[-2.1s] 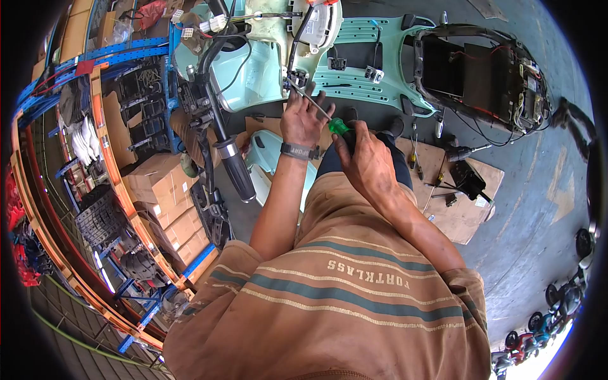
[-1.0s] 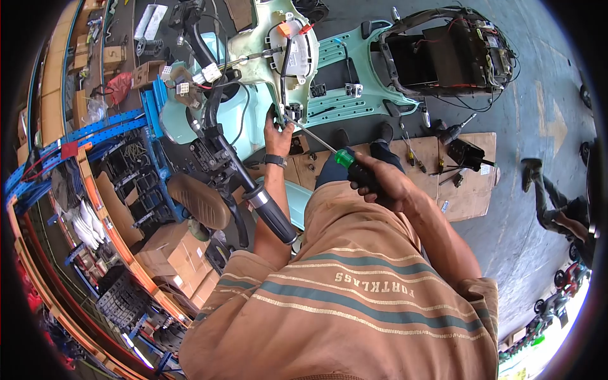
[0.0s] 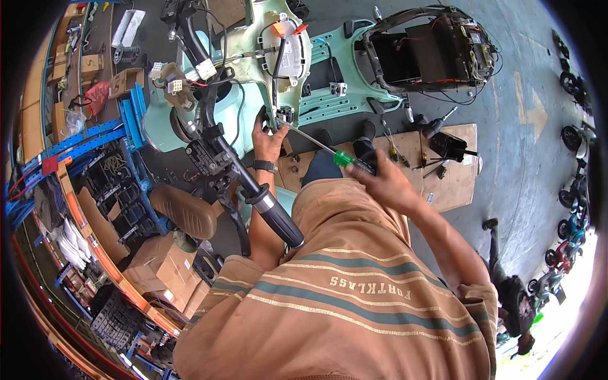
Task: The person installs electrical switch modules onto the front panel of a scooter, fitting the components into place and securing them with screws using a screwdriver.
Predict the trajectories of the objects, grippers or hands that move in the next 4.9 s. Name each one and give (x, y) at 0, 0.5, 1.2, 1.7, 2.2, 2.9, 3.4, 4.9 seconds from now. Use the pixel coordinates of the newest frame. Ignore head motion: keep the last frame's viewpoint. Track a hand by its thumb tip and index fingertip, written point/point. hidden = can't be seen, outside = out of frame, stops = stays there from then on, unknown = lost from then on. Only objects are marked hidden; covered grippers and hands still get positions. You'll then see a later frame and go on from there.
green-handled screwdriver: (339, 158) (343, 154) (342, 152) (338, 155) (339, 152) (336, 153) (337, 154) (457, 186)
left hand: (288, 126)/(267, 107) (291, 126)/(271, 109) (288, 128)/(271, 111) (288, 128)/(269, 111) (288, 128)/(269, 110) (288, 130)/(268, 112) (290, 133)/(267, 114) (337, 278)/(336, 273)
right hand: (355, 160)/(359, 170) (353, 164)/(367, 167) (346, 167)/(365, 160) (357, 149)/(362, 162) (355, 152)/(359, 163) (350, 149)/(355, 174) (342, 163)/(361, 160) (456, 218)/(451, 197)

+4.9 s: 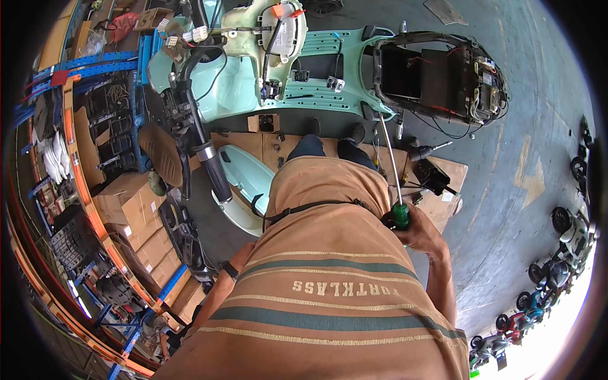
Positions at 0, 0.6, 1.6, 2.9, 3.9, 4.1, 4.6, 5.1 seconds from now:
green-handled screwdriver: (400, 204) (406, 234) (413, 201) (394, 180) (413, 161) (415, 159) (410, 135) (404, 138)
left hand: (266, 253)/(268, 249) (255, 228)/(262, 223) (320, 161)/(327, 154) (299, 174)/(309, 174) (279, 203)/(279, 196) (313, 224)/(313, 210) (314, 223)/(313, 201) (204, 162)/(172, 164)
right hand: (388, 234)/(391, 213) (400, 267)/(399, 248) (404, 221)/(414, 210) (383, 195)/(388, 186) (413, 172)/(414, 164) (412, 171)/(412, 166) (408, 147)/(406, 143) (400, 149)/(406, 144)

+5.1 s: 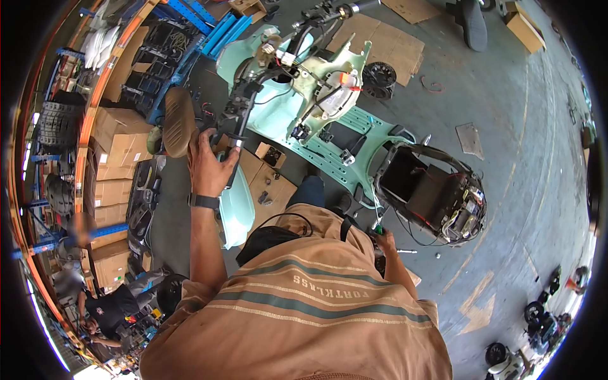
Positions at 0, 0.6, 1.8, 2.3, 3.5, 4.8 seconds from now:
green-handled screwdriver: (378, 226) (368, 240) (353, 272) (338, 275) (412, 142) (397, 65)
switch module with blue-plug cable: (347, 157) (347, 157) (347, 157) (350, 159) (357, 116) (386, 34)
black scooter handlebar: (276, 66) (280, 66) (387, 9) stops
left hand: (235, 148)/(212, 132) (242, 153)/(224, 132) (340, 162)/(333, 155) (353, 152)/(341, 152) (353, 106)/(371, 100) (385, 40)/(387, 37)
right hand: (370, 233)/(377, 232) (360, 248)/(368, 243) (343, 274)/(349, 276) (330, 276)/(332, 277) (384, 136)/(389, 130) (382, 63)/(382, 64)

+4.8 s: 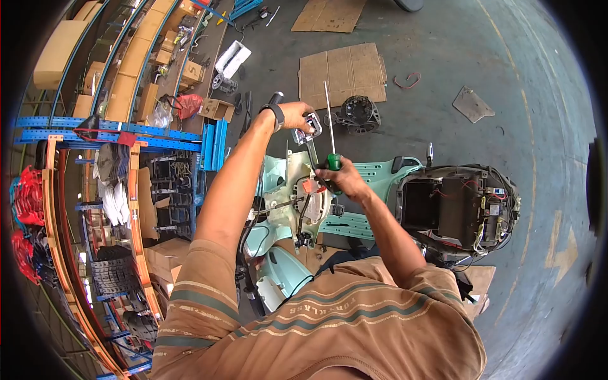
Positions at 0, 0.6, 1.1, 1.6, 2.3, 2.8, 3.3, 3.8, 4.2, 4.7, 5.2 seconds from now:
green-handled screwdriver: (333, 158) (325, 172) (327, 149) (331, 151) stops
switch module with blue-plug cable: (307, 127) (298, 122) (300, 124) (304, 133) (305, 141) (304, 140) (306, 141) (305, 140) (305, 140) (312, 144) (313, 145)
left hand: (311, 132)/(313, 121) (299, 123)/(298, 120) (297, 125)/(294, 115) (304, 132)/(300, 125) (301, 137)/(298, 130) (302, 135)/(300, 130) (300, 135)/(300, 130) (306, 143)/(301, 131) (301, 146)/(300, 133) (307, 150)/(309, 135) (308, 152)/(313, 136)
right hand: (317, 172)/(321, 167) (310, 181)/(309, 179) (316, 163)/(323, 159) (319, 164)/(326, 158) (317, 160)/(326, 157) (316, 159)/(325, 157) (318, 161)/(327, 158) (318, 159)/(326, 158) (317, 160)/(326, 159) (321, 158)/(333, 158) (322, 155)/(335, 155)

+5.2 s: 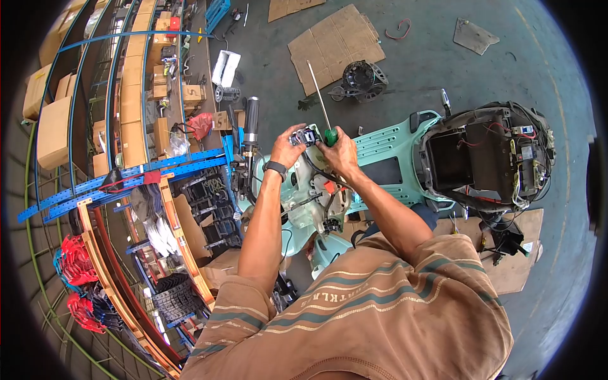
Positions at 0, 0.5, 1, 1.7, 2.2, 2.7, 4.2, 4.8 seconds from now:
green-handled screwdriver: (330, 133) (327, 131) (326, 132) (325, 129) (323, 129) (323, 132) (318, 133) (316, 134)
switch module with blue-plug cable: (303, 138) (299, 139) (297, 141) (298, 138) (294, 139) (295, 142) (290, 142) (286, 143)
left hand: (303, 145)/(304, 127) (296, 150)/(289, 131) (292, 149)/(289, 134) (281, 130)/(292, 129) (279, 128)/(289, 129) (278, 134)/(293, 131) (281, 140)/(288, 129) (286, 150)/(283, 142)
right hand: (318, 144)/(332, 139) (315, 144)/(329, 140) (313, 145)/(327, 140) (311, 141)/(325, 139) (310, 140)/(325, 137) (310, 142)/(324, 138) (305, 144)/(320, 138) (303, 143)/(319, 136)

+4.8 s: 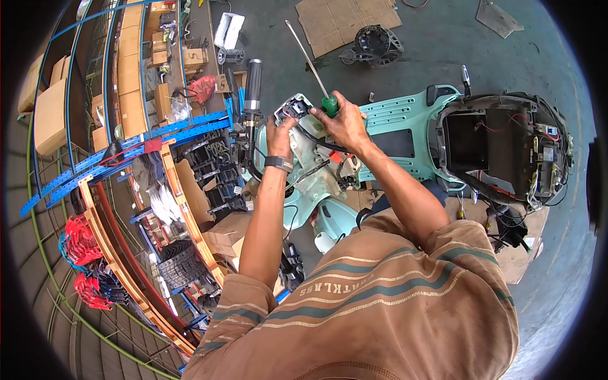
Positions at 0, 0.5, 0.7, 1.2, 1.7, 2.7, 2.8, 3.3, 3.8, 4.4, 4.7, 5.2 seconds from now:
green-handled screwdriver: (328, 102) (324, 104) (324, 102) (328, 102) (326, 105) (331, 107) (330, 107) (328, 105) (325, 104) (329, 107) (329, 110) (276, 97)
switch module with blue-plug cable: (293, 110) (293, 111) (290, 112) (293, 111) (294, 115) (295, 115) (296, 113) (299, 116) (293, 118) (298, 119) (298, 121) (293, 127)
pale green front panel with speedometer: (321, 160) (321, 161) (320, 160) (321, 163) (321, 168) (316, 171) (317, 171) (318, 169) (319, 167) (322, 171) stops
left hand: (292, 119)/(288, 109) (298, 129)/(290, 117) (297, 128)/(287, 116) (269, 113)/(281, 105) (272, 114)/(281, 110) (300, 119)/(292, 107) (307, 121)/(297, 105) (296, 116)/(291, 105) (299, 143)/(281, 113) (298, 143)/(285, 114) (299, 145)/(285, 115) (294, 142)/(278, 120)
right hand: (313, 112)/(331, 104) (311, 113)/(328, 108) (309, 113)/(327, 108) (311, 114)/(328, 107) (310, 117)/(325, 110) (314, 119)/(331, 109) (313, 119)/(331, 105) (312, 117)/(328, 108) (311, 117)/(327, 114) (316, 120)/(330, 113) (316, 122)/(330, 113) (285, 117)/(290, 101)

